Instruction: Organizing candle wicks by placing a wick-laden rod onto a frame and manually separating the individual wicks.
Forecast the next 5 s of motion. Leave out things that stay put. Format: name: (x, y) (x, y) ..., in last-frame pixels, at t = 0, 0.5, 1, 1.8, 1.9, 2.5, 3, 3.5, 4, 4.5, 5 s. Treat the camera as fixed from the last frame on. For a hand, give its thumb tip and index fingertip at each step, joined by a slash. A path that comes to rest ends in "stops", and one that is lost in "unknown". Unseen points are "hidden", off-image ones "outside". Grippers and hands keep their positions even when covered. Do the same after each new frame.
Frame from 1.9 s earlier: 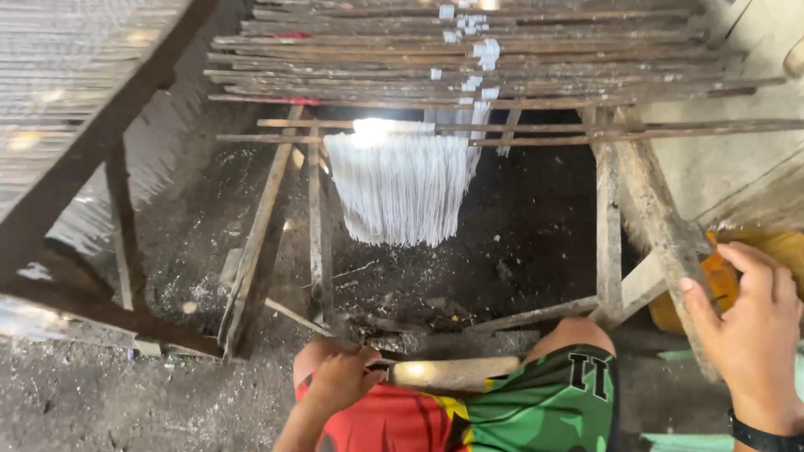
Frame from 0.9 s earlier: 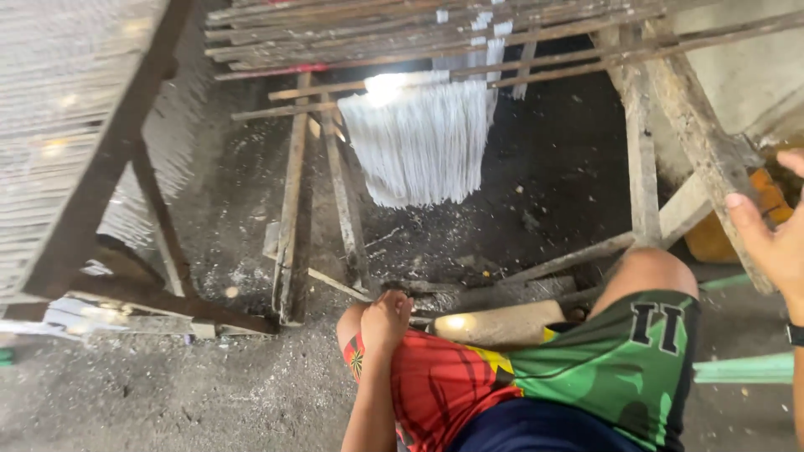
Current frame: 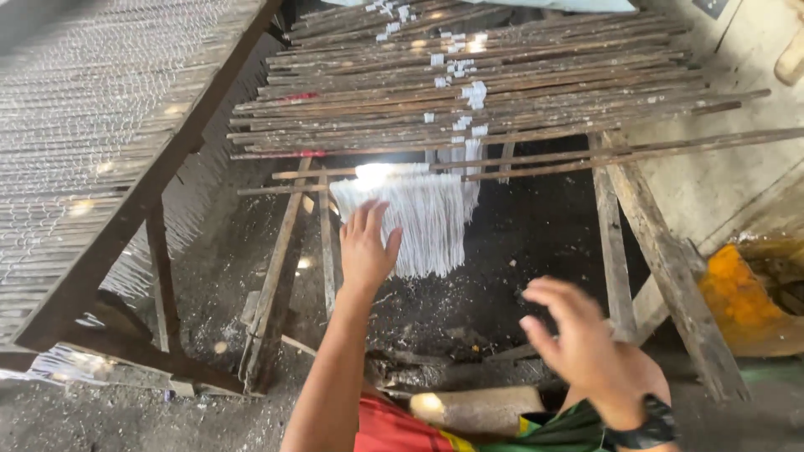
wooden rod with a wide row of white wicks: (442, 181) (443, 181) (438, 234) (437, 252) (436, 253) (442, 266) (451, 306) (449, 289) (447, 271) (449, 289) (454, 283)
wooden rod with a narrower row of white wicks: (420, 167) (420, 167) (420, 167) (421, 162) (418, 147) stops
left hand: (398, 228)/(387, 206) (397, 212)/(382, 180) (382, 262)/(367, 249) (374, 283)/(361, 270) (374, 282)/(362, 269) (372, 286)/(361, 275) (373, 310)/(362, 297) (376, 307)/(365, 292) (376, 292)/(365, 279) stops
right hand: (524, 322)/(526, 294) (480, 426)/(477, 411) (472, 412)/(471, 394) (481, 176)/(487, 161) (466, 178)/(481, 154) (508, 247)/(513, 246) (530, 319)/(537, 303) (536, 286)/(533, 275) (530, 271)/(528, 260) (513, 332)/(505, 323) (477, 298)/(484, 291)

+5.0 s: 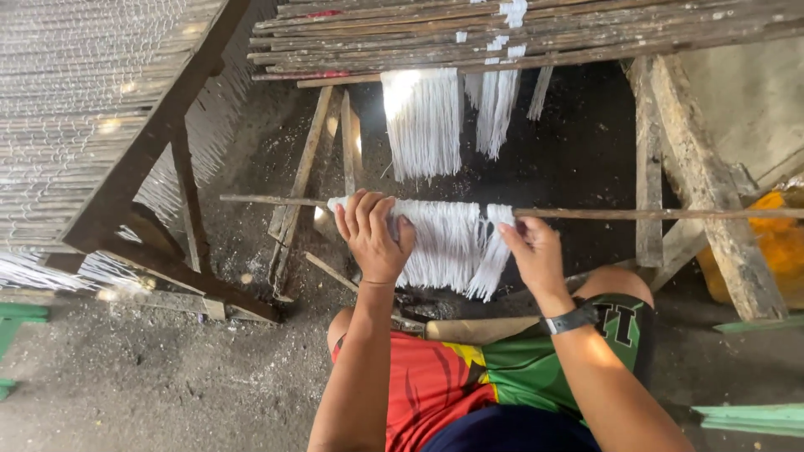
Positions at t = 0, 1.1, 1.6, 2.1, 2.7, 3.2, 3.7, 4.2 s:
wooden rod with a wide row of white wicks: (477, 212) (496, 214) (476, 215) (478, 208) (494, 202) (499, 206) (501, 165) (495, 112)
left hand: (400, 215)/(392, 199) (489, 253)/(501, 231) (359, 224)/(333, 218) (391, 275)/(383, 267) (417, 251)/(404, 252) (397, 256)/(384, 246) (387, 243)/(361, 235) (339, 133)/(326, 125)
right hand: (500, 227)/(507, 222) (526, 233)/(527, 221) (478, 252)/(477, 234) (463, 295)/(475, 271) (487, 263)/(501, 253) (572, 249)/(578, 231) (584, 116)/(578, 133) (569, 72)/(571, 95)

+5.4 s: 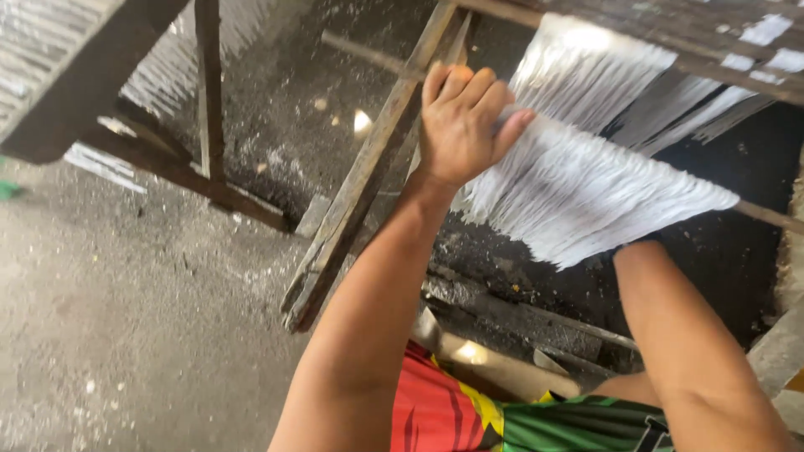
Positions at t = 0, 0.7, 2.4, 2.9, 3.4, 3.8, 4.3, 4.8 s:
wooden rod with a wide row of white wicks: (685, 186) (689, 177) hidden (588, 239) (652, 242) (624, 231) (620, 232) (586, 260)
wooden rod with a narrower row of white wicks: (653, 55) (653, 55) (653, 55) (653, 55) (631, 107) (605, 161) (604, 170) (594, 239)
right hand: (607, 215)/(607, 208) (658, 246)/(667, 231) unknown

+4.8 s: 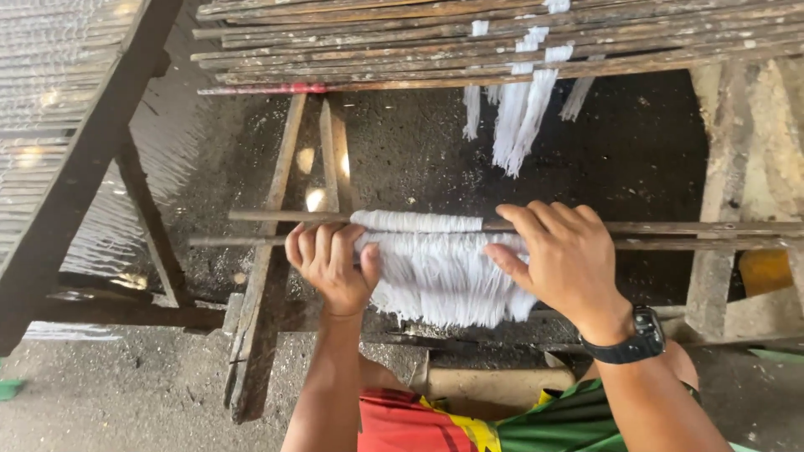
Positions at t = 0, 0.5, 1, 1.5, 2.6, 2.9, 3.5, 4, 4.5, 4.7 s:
wooden rod with a wide row of white wicks: (484, 244) (483, 261) (519, 264) (519, 264) (523, 227) (542, 195) (551, 96) (532, 91) (512, 92) (509, 95)
wooden rod with a narrower row of white wicks: (470, 225) (462, 244) (463, 246) (463, 246) (469, 205) (535, 182) (536, 87) (494, 74) (461, 76) (456, 79)
red-marked wooden rod with a few wicks: (521, 69) (521, 69) (521, 69) (522, 115) hidden hidden hidden hidden hidden hidden
bunch of wooden rods with sparse wicks: (555, 56) (555, 56) (555, 56) (547, 112) (547, 60) (546, 47) stops
left hand: (377, 253)/(362, 233) (352, 238)/(328, 214) (387, 216)/(363, 202) (383, 206)/(362, 194) (430, 226)/(404, 182) (446, 173)/(421, 129) (460, 64)/(421, 19) (380, 62)/(377, 36) (401, 125)/(374, 61) (376, 137)/(375, 71)
right hand: (487, 256)/(500, 213) (493, 269)/(499, 221) (564, 101)/(571, 43) (547, 146)/(562, 111) unknown

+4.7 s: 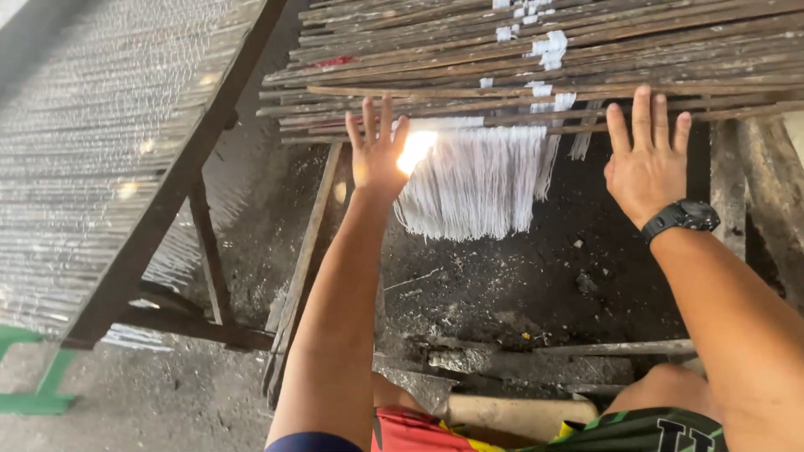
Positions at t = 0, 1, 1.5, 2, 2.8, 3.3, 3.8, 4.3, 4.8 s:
wooden rod with a wide row of white wicks: (518, 134) (518, 160) (468, 240) (537, 276) (502, 280) (488, 168) (458, 194) stops
wooden rod with a narrower row of white wicks: (471, 122) (475, 150) (455, 223) (482, 253) hidden hidden hidden (514, 298) (539, 261)
left hand: (405, 170)/(405, 117) (430, 189)/(398, 148) (430, 255)/(387, 208) (402, 324)/(368, 272) (454, 328)/(457, 278) (450, 233)/(448, 173) (436, 202)/(454, 162) (406, 262)/(394, 239) (392, 291)/(391, 285)
right hand: (618, 157)/(613, 109) (595, 159)/(613, 137) unknown

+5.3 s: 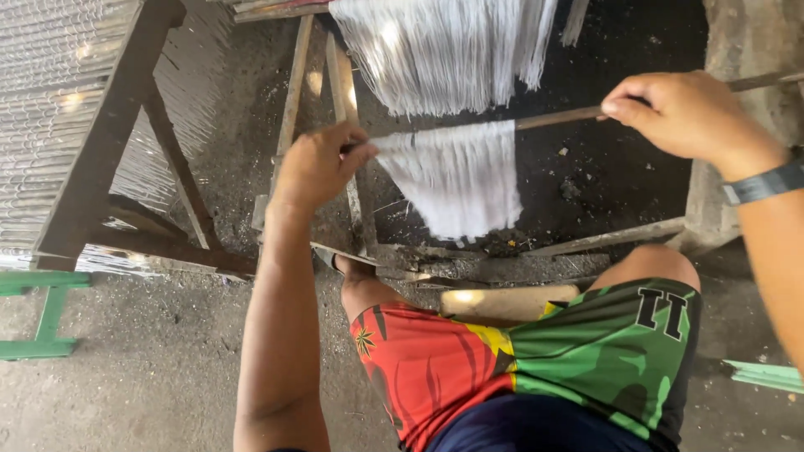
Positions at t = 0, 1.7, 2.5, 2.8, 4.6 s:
wooden rod with a narrower row of white wicks: (500, 128) (492, 138) (497, 139) (493, 140) (498, 149)
red-marked wooden rod with a few wicks: hidden outside (528, 107) (527, 118) (528, 141)
left hand: (378, 146)/(358, 143) (366, 133)/(349, 158) (363, 126)/(355, 160) (363, 126)/(355, 159) (368, 142)/(359, 147)
right hand: (614, 104)/(609, 107) outside (556, 99)/(553, 98) (565, 99)/(560, 111) (564, 146)/(570, 133)

